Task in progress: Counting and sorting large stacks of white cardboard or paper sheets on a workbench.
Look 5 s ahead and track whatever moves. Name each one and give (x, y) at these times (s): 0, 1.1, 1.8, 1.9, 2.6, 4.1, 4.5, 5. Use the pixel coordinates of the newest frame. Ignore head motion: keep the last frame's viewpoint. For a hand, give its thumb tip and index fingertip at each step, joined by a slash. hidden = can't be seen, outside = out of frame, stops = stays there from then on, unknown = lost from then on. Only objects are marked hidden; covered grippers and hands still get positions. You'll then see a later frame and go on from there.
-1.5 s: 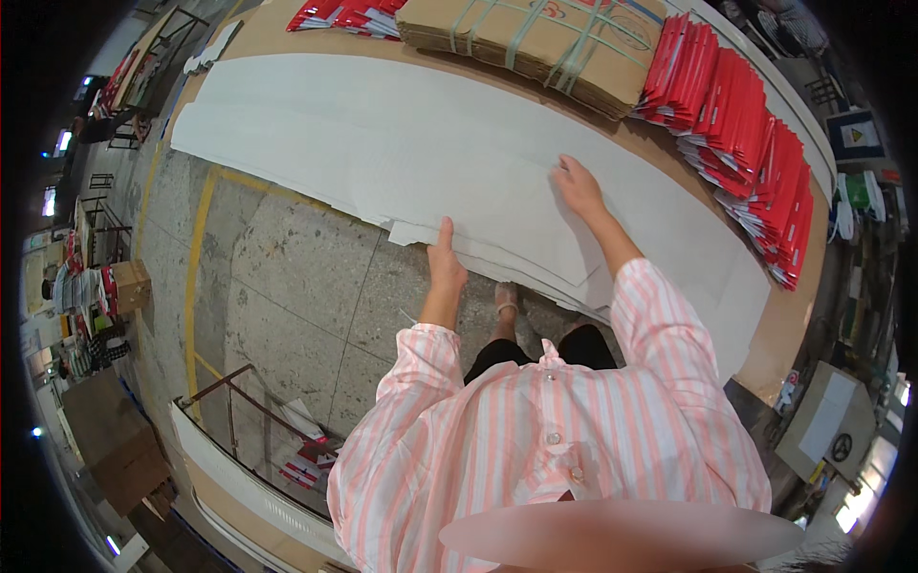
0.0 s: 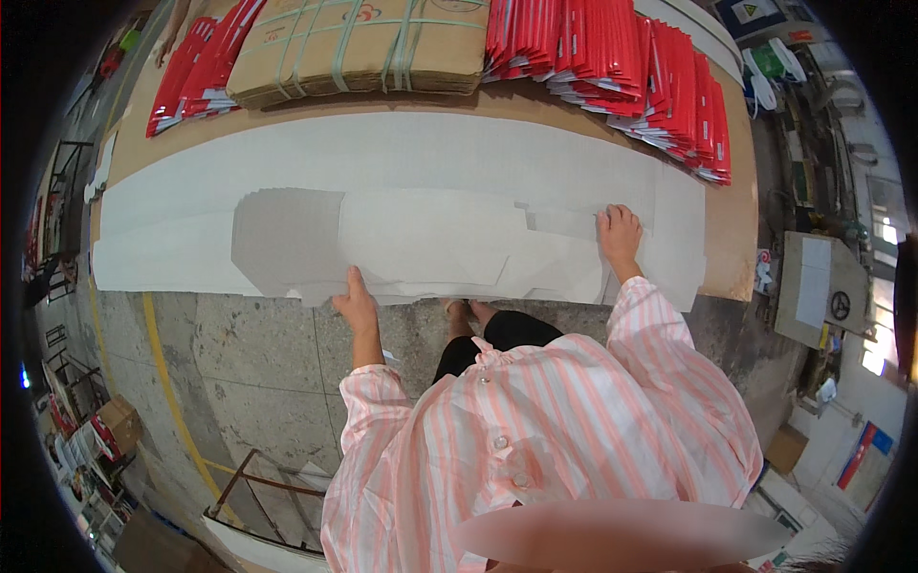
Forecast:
stack of white die-cut cardboard sheets: (423, 244) (426, 238) (385, 268) (380, 269) (357, 245) (356, 258) (362, 249) (365, 250)
left hand: (356, 271)/(350, 266) (349, 264)/(343, 261) (288, 285)/(298, 272) (284, 285)/(293, 274) (301, 272)/(305, 266) (295, 274)/(297, 267) stops
right hand: (602, 218)/(612, 209) (603, 222)/(616, 209) (433, 179)/(430, 163) (390, 180)/(385, 165) (283, 206)/(294, 203) (295, 211)/(307, 205) (390, 179)/(393, 177) (366, 190)/(365, 186)

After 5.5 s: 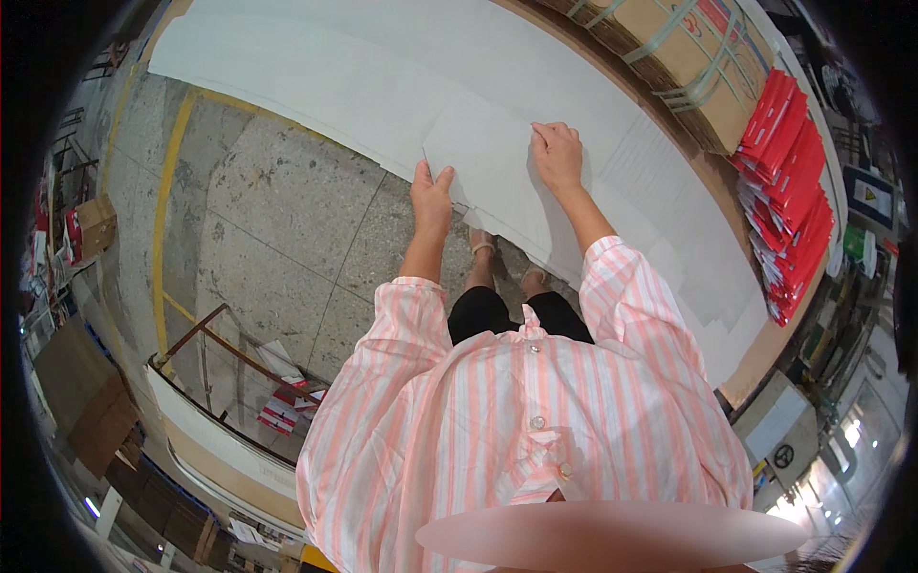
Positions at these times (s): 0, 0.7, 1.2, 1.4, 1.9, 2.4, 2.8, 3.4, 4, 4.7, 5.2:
stack of white die-cut cardboard sheets: (528, 198) (589, 261) (616, 264) (616, 263) (615, 261) (614, 260) (617, 261) (618, 263) (627, 259) (627, 262) (657, 296)
left hand: (453, 169)/(442, 156) (530, 203)/(526, 193) (511, 176)/(500, 174) (509, 168)/(495, 169) (506, 168)/(506, 170) (505, 170)/(503, 171) (505, 167)/(508, 172) (517, 174)/(518, 180) (531, 204)/(520, 189) (607, 287)/(604, 269) (631, 299)/(624, 284)
right hand: (537, 136)/(536, 128) (680, 277)/(686, 265) (688, 315)/(695, 308) (684, 314)/(691, 307) (685, 312)/(691, 306) (685, 310)/(690, 305) (687, 310)/(691, 306) (688, 310)/(692, 305) (689, 310)/(693, 304) (690, 308)/(694, 302) (712, 326)/(727, 320)

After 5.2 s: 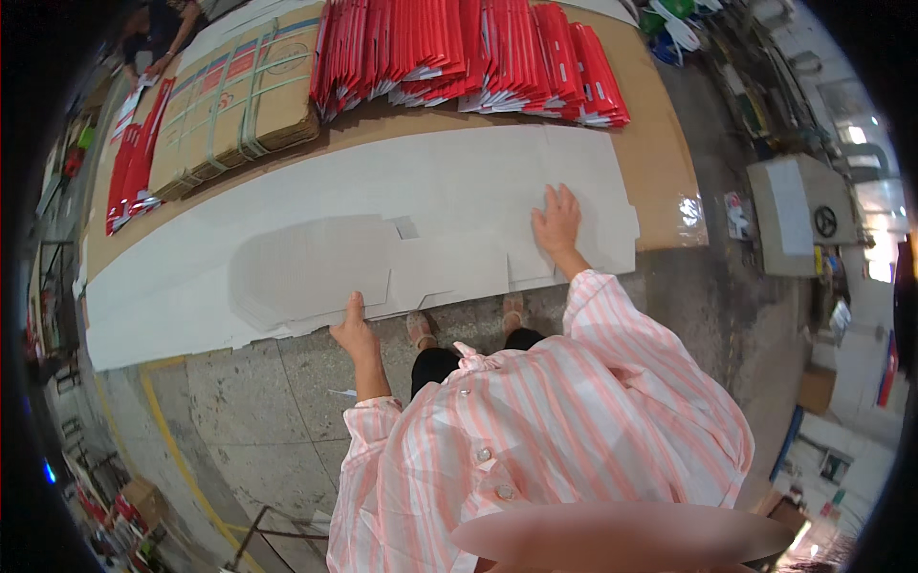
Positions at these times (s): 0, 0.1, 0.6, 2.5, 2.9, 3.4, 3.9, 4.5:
stack of white die-cut cardboard sheets: (402, 262) (406, 255) (542, 221) (420, 259) stops
left hand: (355, 294)/(347, 288) (367, 288)/(358, 284) (552, 256)/(548, 226) (353, 293)/(348, 293) (341, 296)/(339, 294) (333, 305)/(338, 302) stops
right hand: (538, 213)/(547, 191) (548, 214)/(562, 190) (557, 240)/(567, 218) unknown

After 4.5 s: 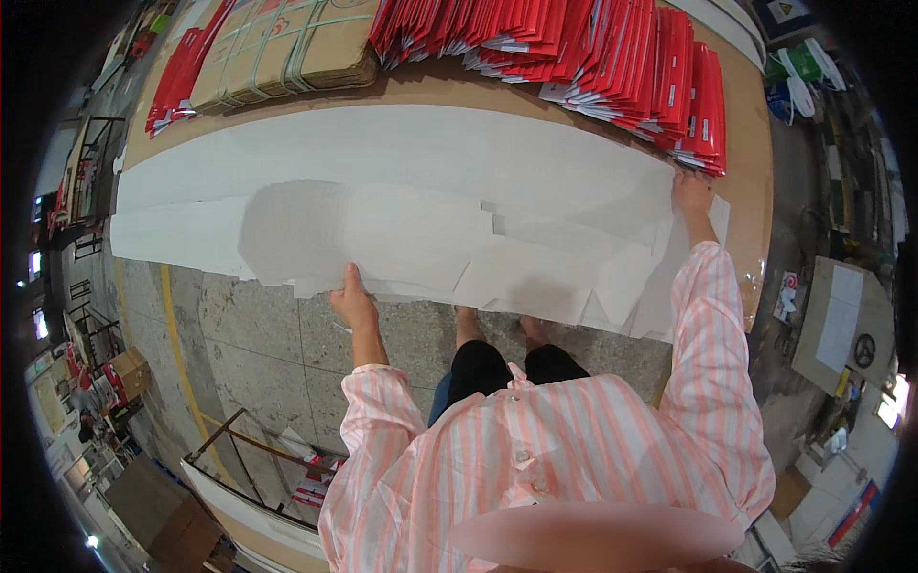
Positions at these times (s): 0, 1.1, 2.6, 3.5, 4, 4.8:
stack of white die-cut cardboard sheets: (456, 246) (461, 247) (459, 244) (458, 244) (411, 248) (426, 256)
left hand: (351, 266)/(351, 264) (367, 260)/(372, 258) (323, 230)/(322, 226) (309, 215)/(314, 219) (312, 230)/(318, 228) (317, 238)/(320, 238)
right hand: (680, 172)/(687, 172) (626, 250)/(645, 235) (631, 252)/(649, 234) (626, 251)/(646, 234) (396, 181)/(389, 168) (330, 199)/(348, 188)

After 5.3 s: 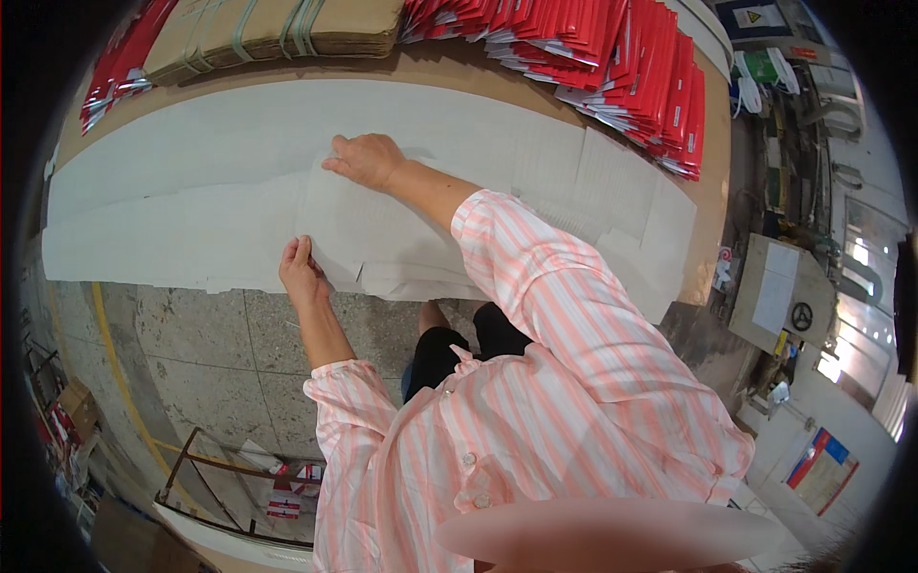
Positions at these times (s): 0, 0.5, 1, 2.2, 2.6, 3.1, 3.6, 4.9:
right hand: (327, 165)/(348, 152) (333, 178)/(355, 168) (336, 180)/(358, 170) (316, 184)/(326, 176) (313, 175)/(335, 165) (320, 185)/(341, 174) (324, 174)/(326, 170) (324, 176)/(342, 168)

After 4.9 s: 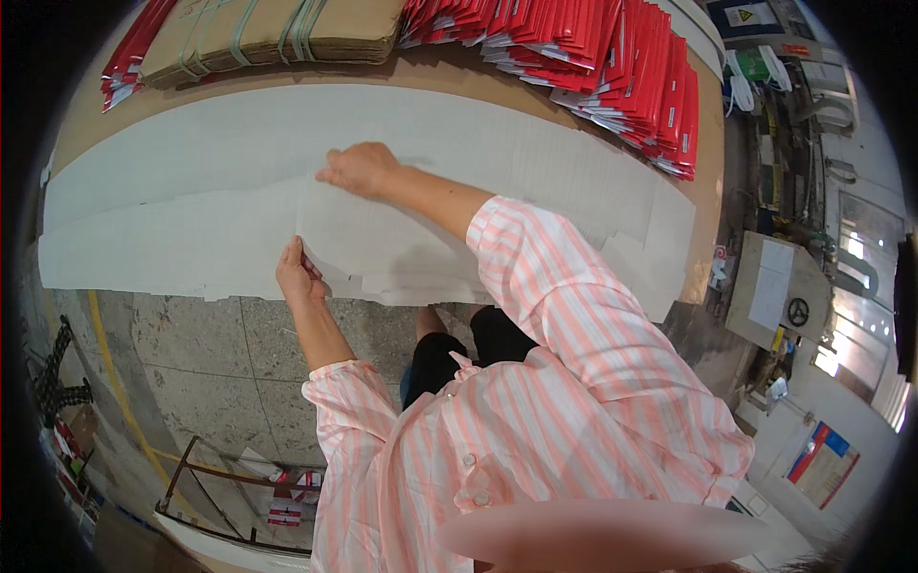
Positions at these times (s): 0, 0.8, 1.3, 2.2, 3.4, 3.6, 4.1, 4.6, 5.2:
stack of white die-cut cardboard sheets: (433, 246) (431, 235) (462, 235) (471, 244) (472, 232) (480, 231) (477, 241) (582, 220) (516, 243)
left hand: (296, 237)/(301, 244) (320, 226)/(324, 222) (311, 218)/(320, 215) (302, 226)/(310, 222) (335, 238)/(316, 236) (364, 250)/(339, 233) (449, 271)/(444, 256) (602, 297)/(620, 270) (485, 277)/(466, 258)
right hand: (323, 180)/(342, 172) (399, 172)/(396, 161) (607, 248)/(611, 237) (597, 259)/(606, 244) (602, 253)/(612, 239) (601, 252)/(611, 238) (595, 253)/(604, 238) (617, 248)/(637, 232) (618, 251)/(638, 234)

